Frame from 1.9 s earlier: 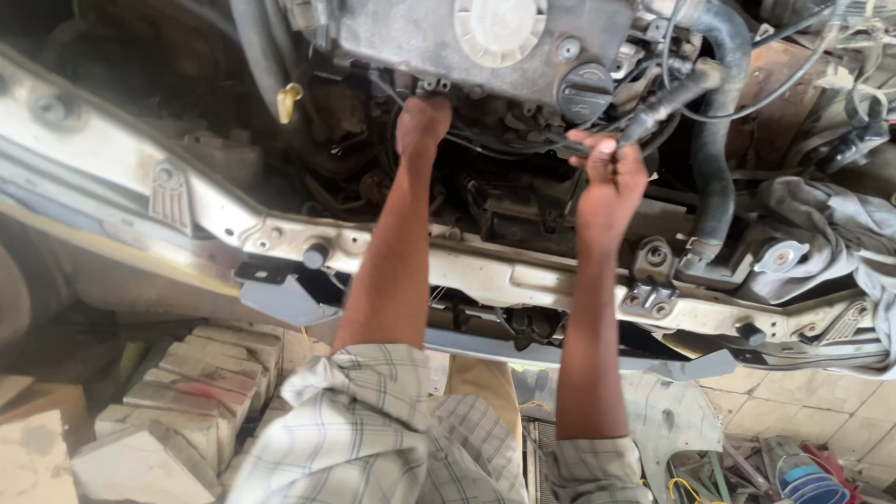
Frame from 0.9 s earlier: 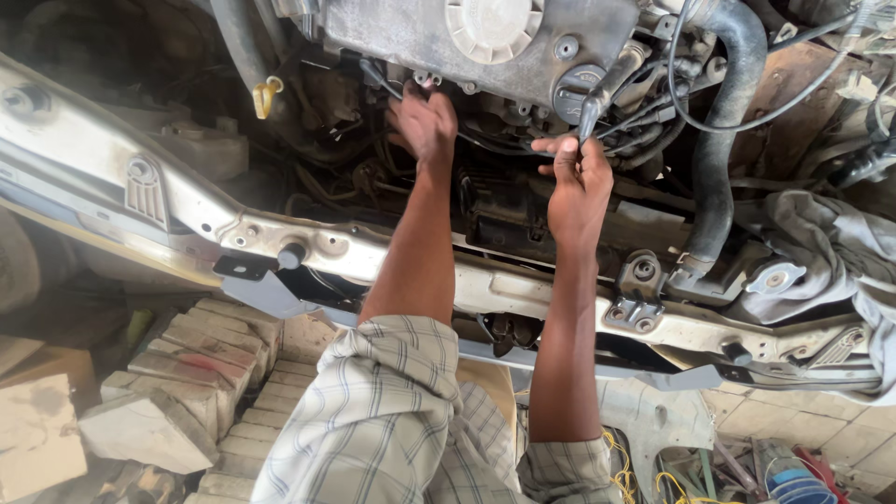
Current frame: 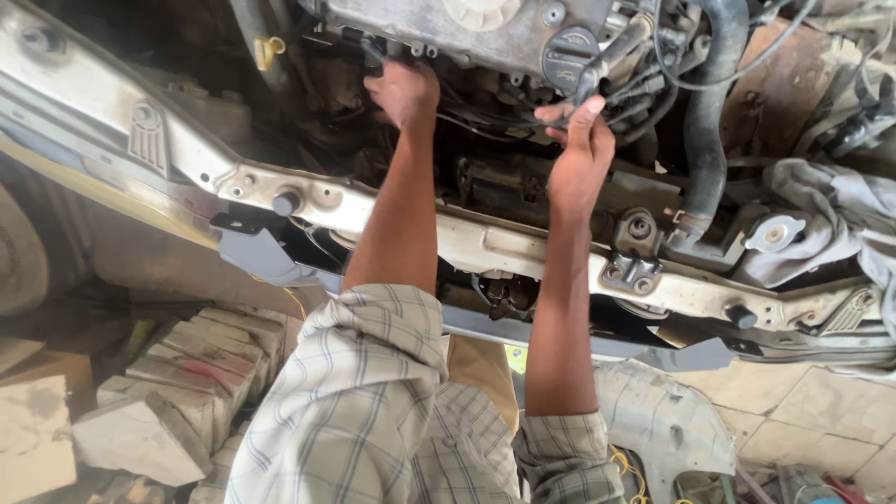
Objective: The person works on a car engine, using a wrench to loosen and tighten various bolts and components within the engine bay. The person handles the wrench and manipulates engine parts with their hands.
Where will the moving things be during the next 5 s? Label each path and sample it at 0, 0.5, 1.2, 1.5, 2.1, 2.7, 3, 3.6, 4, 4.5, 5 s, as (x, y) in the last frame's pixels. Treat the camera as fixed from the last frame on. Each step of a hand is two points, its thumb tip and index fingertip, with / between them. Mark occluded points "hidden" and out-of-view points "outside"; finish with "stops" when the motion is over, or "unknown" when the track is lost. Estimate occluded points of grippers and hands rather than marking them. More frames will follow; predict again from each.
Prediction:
black spark plug wire with long boot: (605, 64) (605, 63) (592, 43) (580, 42) (548, 45) (554, 30) (558, 29) (568, 20) (564, 22) (560, 26) (544, 32)
left hand: (418, 62)/(381, 56) (405, 49)/(341, 40) (412, 83)/(422, 72) (424, 81)/(431, 66) (410, 51)/(385, 83) (451, 64)/(441, 81) (437, 49)/(416, 64) (434, 54)/(414, 67) (434, 48)/(434, 64) (428, 51)/(425, 56) (431, 55)/(427, 69)
right hand: (598, 100)/(550, 115) (595, 106)/(544, 113) (585, 83)/(541, 110) (576, 81)/(538, 110) (549, 85)/(528, 125) (553, 70)/(526, 109) (559, 69)/(532, 110) (564, 67)/(533, 107) (562, 67)/(532, 110) (559, 69)/(533, 112) (529, 71)/(521, 73)

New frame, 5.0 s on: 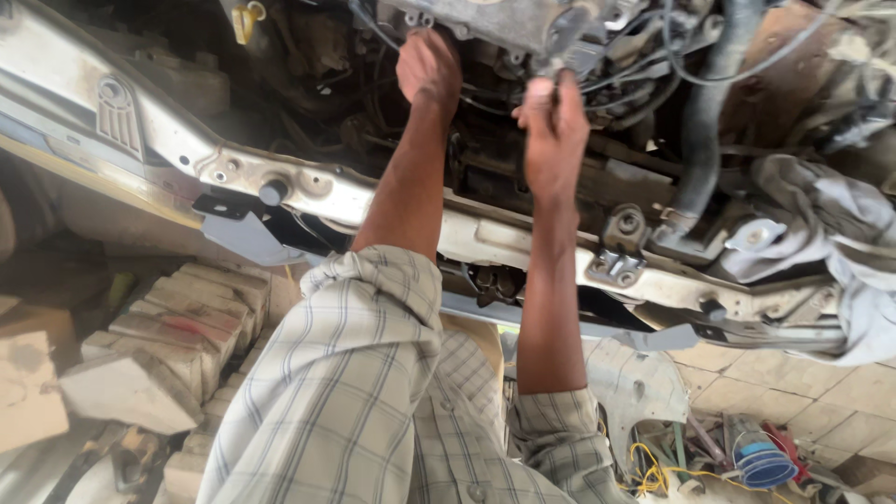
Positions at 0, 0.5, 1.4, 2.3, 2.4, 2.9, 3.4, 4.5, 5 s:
black spark plug wire with long boot: (559, 42) (521, 147) (456, 225) (479, 257) (479, 258) (475, 210) (481, 213) (528, 236) (531, 226)
left hand: (433, 38)/(428, 51) (526, 174)/(538, 148) (444, 259)/(443, 236) (467, 277)/(487, 270) (466, 283)/(486, 266) (475, 216)/(481, 196) (498, 229)/(486, 202) (536, 243)/(529, 233) (535, 239)/(527, 229)
right hand: (541, 83)/(531, 79) (501, 122)/(497, 104) (491, 227)/(484, 202) (482, 238)/(488, 207) (472, 237)/(483, 207) (463, 242)/(480, 209) (610, 349)/(625, 340) unknown

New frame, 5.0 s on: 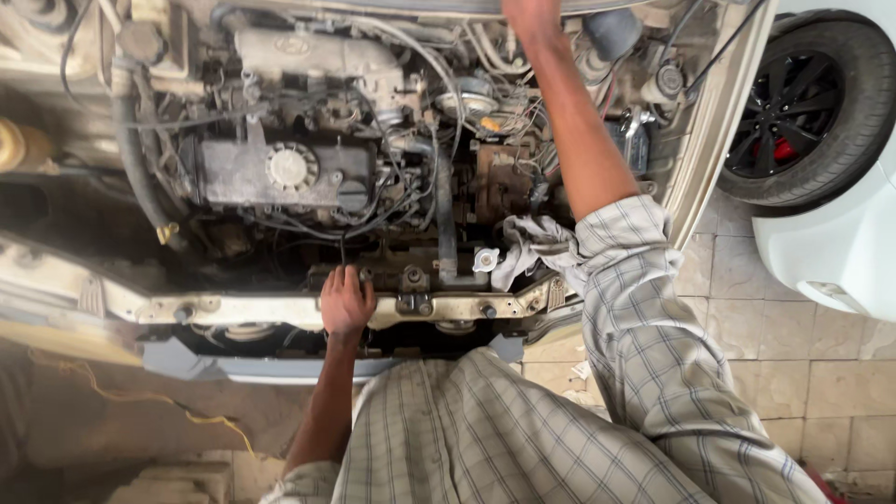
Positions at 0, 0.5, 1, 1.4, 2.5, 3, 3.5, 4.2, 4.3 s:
black spark plug wire with long boot: (358, 276) (362, 276) (358, 289) (353, 307) (309, 266) (309, 269) (321, 255) (339, 236) (337, 243)
thin hooked metal rod tool with round end: hidden hidden (422, 280) (410, 289) (360, 288) (363, 286) (387, 287) (359, 287) (364, 292)
left hand: (366, 283)/(356, 278) (369, 284)/(359, 278) (366, 290)/(354, 271) (357, 315)/(352, 294) (310, 250)/(322, 257) (308, 264)/(308, 278) (348, 236)/(338, 264) (347, 235)/(361, 253) (343, 241)/(360, 255)

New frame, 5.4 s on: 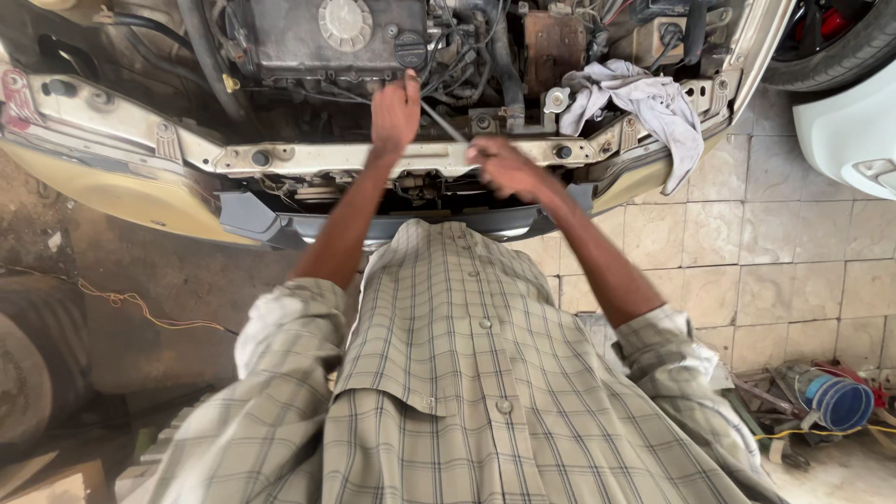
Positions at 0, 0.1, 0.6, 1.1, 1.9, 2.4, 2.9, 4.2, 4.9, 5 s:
black spark plug wire with long boot: hidden hidden (413, 115) (418, 118) (426, 122) (419, 107) (402, 121) (409, 101) (356, 87) (358, 85)
thin hooked metal rod tool with round end: (448, 129) (434, 133) (464, 119) (445, 136) (478, 113) (466, 130) (464, 141) (486, 181) (565, 100) (555, 97)
left hand: (410, 72)/(419, 97) (402, 68)/(410, 98) (413, 83)/(418, 114) (402, 87)/(414, 96) (442, 100)/(435, 121) (417, 75)/(423, 103) (395, 103)/(404, 127) (396, 88)/(411, 104) (363, 74)/(325, 67) (363, 79)/(320, 74)
right hand: (472, 158)/(466, 164) (448, 166)/(447, 175) (502, 131)/(495, 137) (461, 167)/(463, 176) (541, 106)/(521, 91) (508, 157)/(496, 161) (489, 177)/(485, 191) (487, 151)/(478, 160) (557, 91)/(546, 89) (548, 85)/(543, 81)

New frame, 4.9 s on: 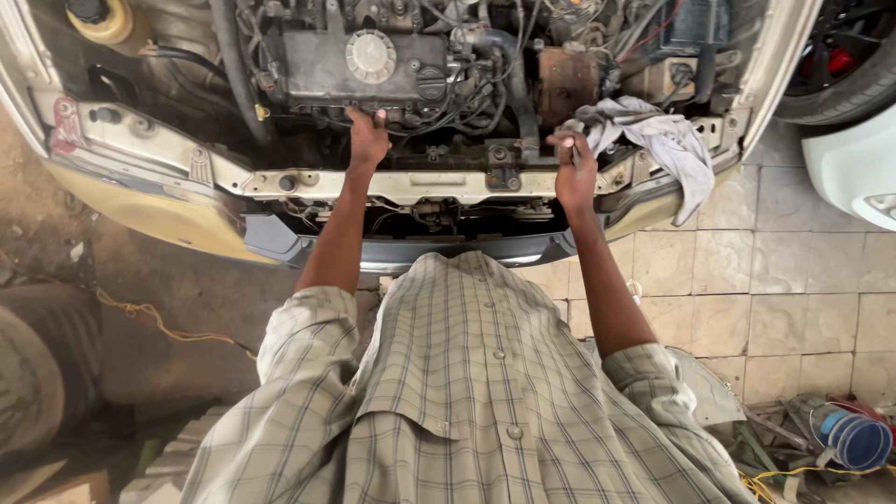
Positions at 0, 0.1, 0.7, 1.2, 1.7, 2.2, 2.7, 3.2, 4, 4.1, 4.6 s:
black spark plug wire with long boot: (375, 123) (377, 121) (399, 194) (408, 178) (417, 162) (426, 151) (429, 156) (410, 155) (410, 164) (411, 159) (412, 150)
thin hooked metal rod tool with round end: (573, 147) (564, 142) (546, 152) (551, 156) (550, 150) (555, 149) stops
left hand: (382, 112)/(348, 104) (382, 115)/(342, 109) (394, 168)/(394, 169) (400, 160)/(409, 163) (407, 156)/(411, 158) (406, 147)/(418, 151) (414, 142)/(427, 153) (415, 152)/(414, 164) (419, 163)/(414, 167) (422, 162)/(415, 166) (421, 157)/(416, 159)
right hand: (565, 139)/(555, 135) (557, 132)/(553, 127) (539, 135)/(540, 135) (548, 140)/(546, 147) (545, 132)/(544, 142) (550, 129)/(548, 142) stops

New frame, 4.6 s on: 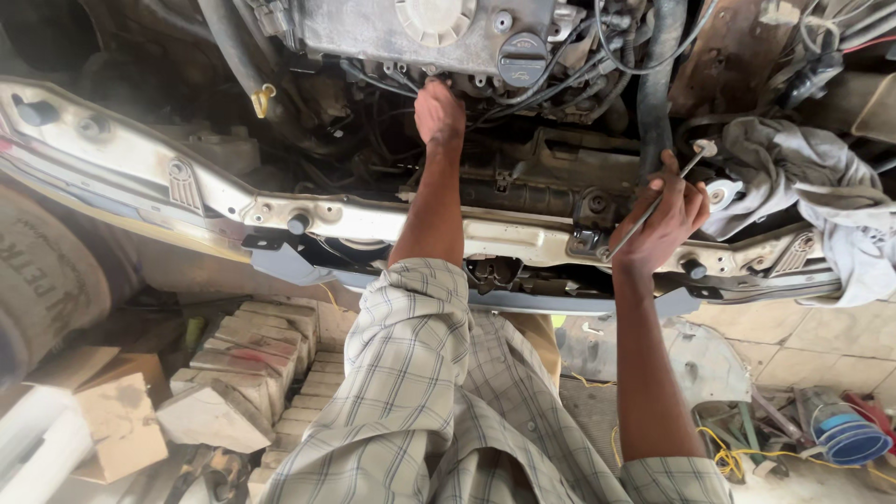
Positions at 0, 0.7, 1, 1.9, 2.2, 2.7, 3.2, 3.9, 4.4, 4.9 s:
left hand: (451, 94)/(442, 94) (447, 79)/(433, 90) (443, 76)/(435, 91) (448, 84)/(439, 100) (442, 87)/(437, 96) (448, 84)/(435, 97) (445, 85)/(435, 92) (446, 97)/(399, 71) (457, 108)/(450, 62) (462, 124)/(475, 79)
right hand: (660, 178)/(661, 156) (667, 184)/(669, 159) (665, 179)/(667, 155) (658, 188)/(645, 192) (659, 192)/(645, 195) (669, 188)/(670, 164) (666, 183)/(666, 166) (662, 175)/(662, 158) (661, 176)/(657, 167) (661, 182)/(664, 162)

